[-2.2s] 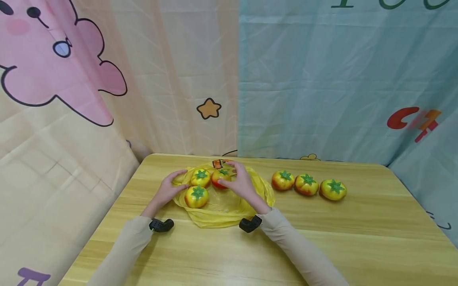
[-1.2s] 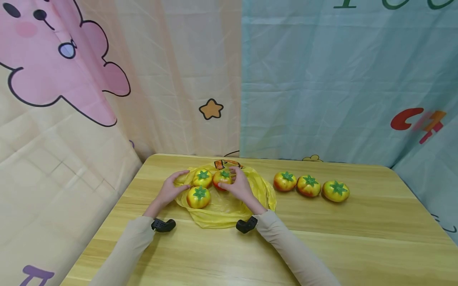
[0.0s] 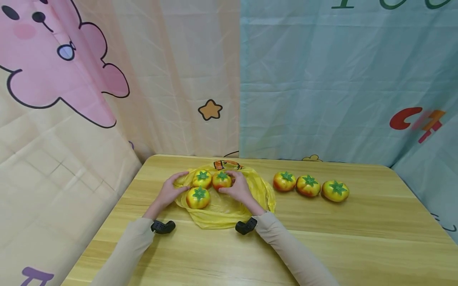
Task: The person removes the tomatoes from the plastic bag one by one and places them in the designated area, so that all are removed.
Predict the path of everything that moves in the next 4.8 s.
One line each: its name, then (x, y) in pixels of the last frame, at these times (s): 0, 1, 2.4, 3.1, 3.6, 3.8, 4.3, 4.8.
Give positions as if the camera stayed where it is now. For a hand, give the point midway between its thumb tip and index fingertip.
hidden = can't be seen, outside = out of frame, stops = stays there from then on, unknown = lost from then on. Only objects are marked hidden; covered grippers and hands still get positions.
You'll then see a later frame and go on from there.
red and yellow tomato: (222, 181) (230, 181) (275, 188) (292, 198) (289, 201) stops
right hand: (220, 181) (228, 181) (274, 189) (292, 198) stops

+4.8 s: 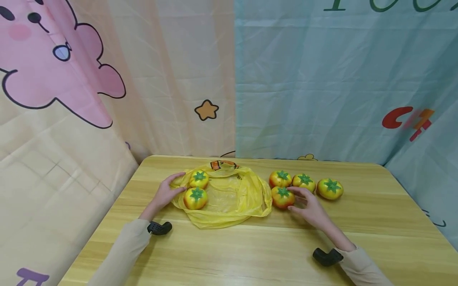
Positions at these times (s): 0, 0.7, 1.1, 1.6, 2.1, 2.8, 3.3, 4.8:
right hand: (287, 199) (285, 191) (266, 189) (238, 191) (215, 193) (197, 196) (195, 198) (195, 201)

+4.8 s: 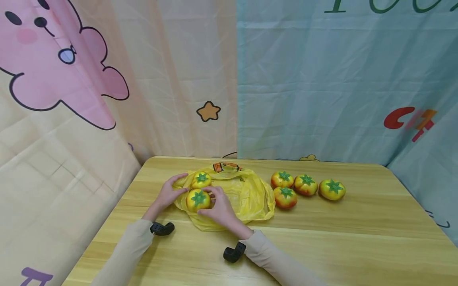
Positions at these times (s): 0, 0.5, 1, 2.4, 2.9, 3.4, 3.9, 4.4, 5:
yellow tomato with green top: (198, 200) (205, 194) (223, 191) (285, 191) (301, 194) (312, 198) (315, 202) (313, 203) (311, 203)
right hand: (197, 202) (205, 195) (223, 193) (287, 193) (303, 196) (315, 200) (317, 204) stops

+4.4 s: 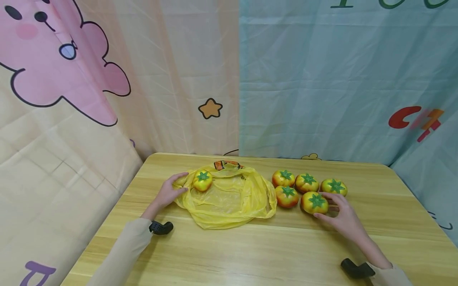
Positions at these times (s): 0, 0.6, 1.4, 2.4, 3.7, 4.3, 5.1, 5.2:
right hand: (318, 206) (316, 204) (318, 201) (298, 191) (243, 180) (226, 177) (215, 178) (214, 178)

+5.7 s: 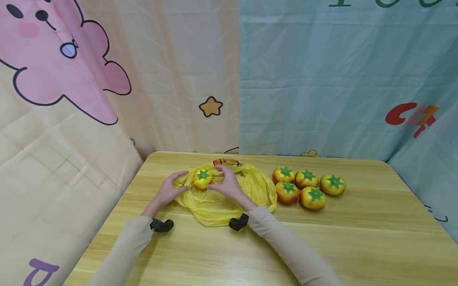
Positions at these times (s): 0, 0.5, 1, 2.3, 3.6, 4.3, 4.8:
yellow tomato with green top: (203, 179) (203, 178) (204, 178) (204, 177) (228, 177) (254, 176) (276, 175)
right hand: (208, 176) (202, 176) (200, 178) (202, 177) (226, 178) (253, 177) (276, 177)

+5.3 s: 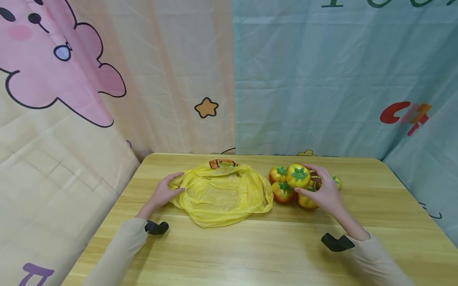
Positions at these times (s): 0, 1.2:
yellow tomato with green top: (298, 176) (340, 190)
right hand: (299, 177) (344, 193)

